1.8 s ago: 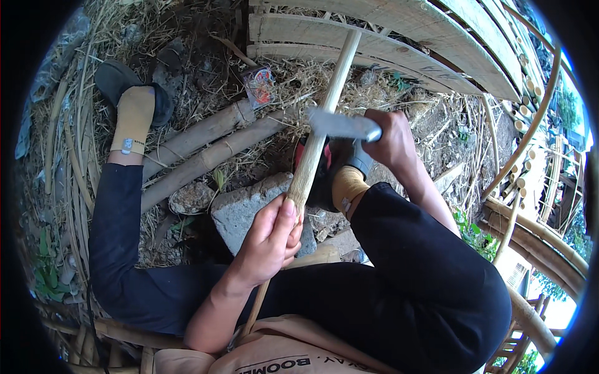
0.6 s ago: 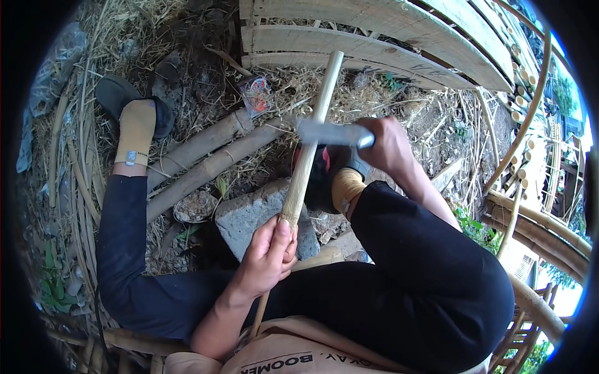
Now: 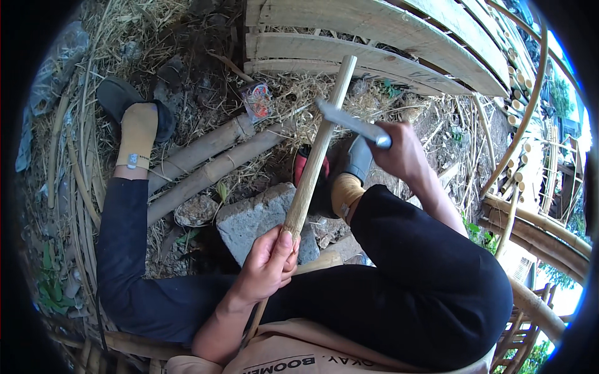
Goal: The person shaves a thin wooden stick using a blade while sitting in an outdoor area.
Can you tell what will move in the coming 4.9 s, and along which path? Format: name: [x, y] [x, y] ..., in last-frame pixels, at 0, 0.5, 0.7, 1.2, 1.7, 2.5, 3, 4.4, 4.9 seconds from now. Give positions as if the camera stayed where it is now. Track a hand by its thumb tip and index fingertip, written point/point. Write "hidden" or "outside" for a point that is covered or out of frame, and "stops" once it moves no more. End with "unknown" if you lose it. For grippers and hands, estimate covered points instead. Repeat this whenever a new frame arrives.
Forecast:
thin bamboo stick: [300, 199] [303, 204] [290, 199] [289, 189] [286, 186] [293, 191] [281, 189] [287, 192] [287, 190]
broad steel knife: [361, 127] [334, 173] [356, 120] [337, 163] [327, 165] [322, 151] [314, 162] [314, 160] [352, 138]
left hand: [288, 231]/[295, 249] [292, 229]/[298, 248] [283, 226]/[288, 244] [283, 213]/[290, 230] [274, 206]/[285, 227] [287, 218]/[291, 234] [277, 214]/[279, 227] [287, 213]/[281, 227] [285, 213]/[282, 221]
right hand: [373, 145]/[372, 139] [360, 155]/[361, 151] [365, 137]/[367, 136] [346, 164]/[342, 150] [342, 170]/[344, 160] [347, 155]/[348, 148] [346, 162]/[348, 152] [343, 157]/[341, 149] [356, 152]/[358, 145]

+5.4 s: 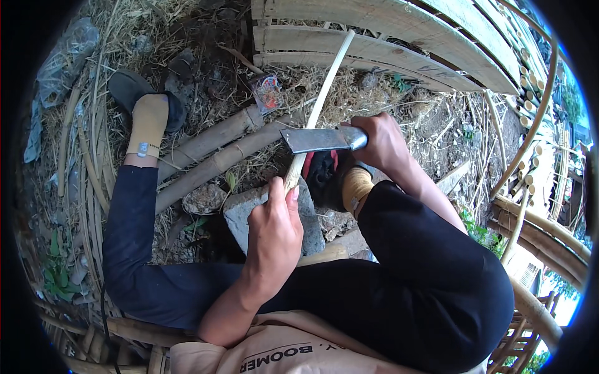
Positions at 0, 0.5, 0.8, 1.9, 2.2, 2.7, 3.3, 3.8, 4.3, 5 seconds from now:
thin bamboo stick: [294, 172] [288, 178] [296, 179] [298, 185] [295, 188] [283, 177] [280, 174] [286, 176] [273, 171] [291, 185]
broad steel knife: [334, 139] [359, 122] [326, 151] [332, 155] [332, 157] [315, 140] [312, 144] [317, 152] [315, 147] [354, 94]
left hand: [294, 192]/[285, 182] [291, 194]/[280, 187] [295, 199]/[286, 192] [285, 184]/[301, 203] [288, 191]/[299, 209] [294, 187]/[278, 185] [288, 181]/[273, 181] [292, 190]/[282, 183] [272, 183]/[281, 202] [291, 206]/[288, 211]
right hand: [345, 139]/[350, 133] [362, 132]/[369, 130] [351, 157]/[351, 147] [358, 161]/[358, 151] [358, 160]/[358, 151] [341, 151]/[345, 148] [343, 156]/[342, 149] [343, 155]/[344, 144] [343, 151]/[345, 143] [380, 109]/[378, 103]

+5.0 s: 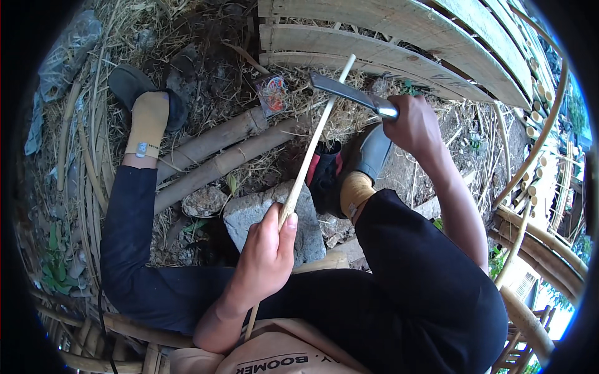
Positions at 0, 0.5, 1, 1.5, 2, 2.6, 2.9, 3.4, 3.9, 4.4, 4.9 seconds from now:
thin bamboo stick: [294, 194] [285, 193] [292, 202] [292, 198] [300, 200] [299, 203] [305, 205] [305, 204] [317, 210] [316, 213] [312, 215]
broad steel knife: [363, 99] [312, 150] [367, 110] [339, 138] [359, 141] [379, 116] [374, 137] [369, 140] [376, 138] [384, 140] [381, 131]
left hand: [293, 218]/[289, 221] [290, 214]/[277, 198] [294, 227]/[282, 214] [292, 224]/[282, 218] [299, 226]/[289, 225] [300, 223]/[290, 222] [305, 229]/[295, 224] [305, 229]/[296, 226] [310, 251]/[303, 242] stops
right hand: [389, 116]/[387, 110] [351, 162]/[349, 153] [389, 127]/[388, 121] [372, 141]/[375, 134] [390, 140]/[389, 135] [401, 133]/[401, 130] [398, 143]/[397, 137] [394, 152]/[394, 144] [400, 150]/[394, 133] [405, 146]/[406, 138] [406, 147]/[408, 140]

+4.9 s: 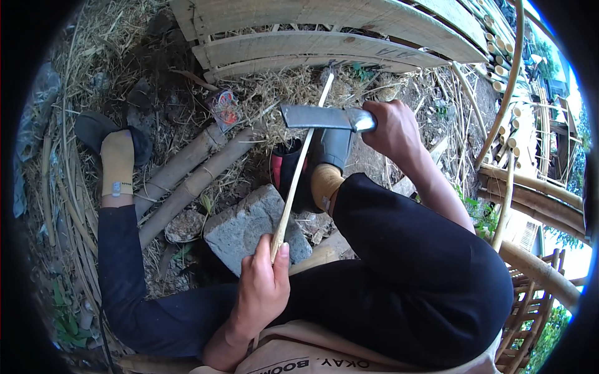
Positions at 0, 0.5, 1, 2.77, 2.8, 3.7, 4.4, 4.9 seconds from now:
thin bamboo stick: [285, 215] [294, 222] [279, 201] [268, 190] stops
broad steel knife: [338, 119] [360, 108] [338, 121] [294, 180] [294, 180] [293, 171] [287, 166] [306, 133]
left hand: [288, 248]/[279, 240] [294, 249]/[283, 240] [278, 238]/[280, 238] [265, 211]/[281, 217] [266, 209]/[280, 217] [271, 209]/[268, 207] [266, 200]/[277, 210] [270, 209]/[277, 218]
right hand: [367, 128]/[367, 121] [390, 121]/[386, 114] [375, 131]/[376, 124] [324, 176]/[320, 166] [323, 177]/[319, 167] [328, 147]/[325, 135] [317, 162]/[311, 151] [327, 125]/[324, 116]

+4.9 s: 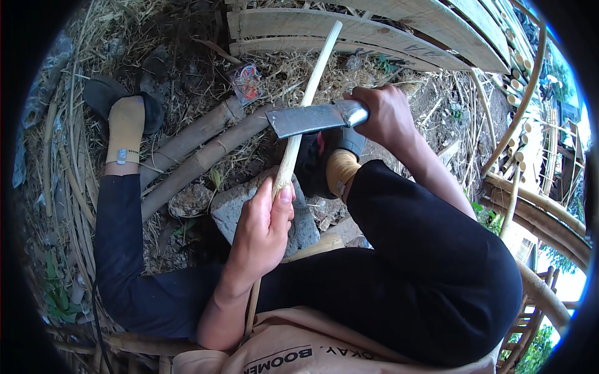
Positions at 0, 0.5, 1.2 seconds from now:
thin bamboo stick: [286, 168] [284, 170] [291, 182]
broad steel knife: [328, 116] [345, 105] [323, 140]
left hand: [289, 188]/[293, 199] [284, 187]/[291, 202] [295, 202]/[289, 201]
right hand: [350, 111]/[348, 101] [369, 117]/[368, 110] [345, 126]/[350, 122]

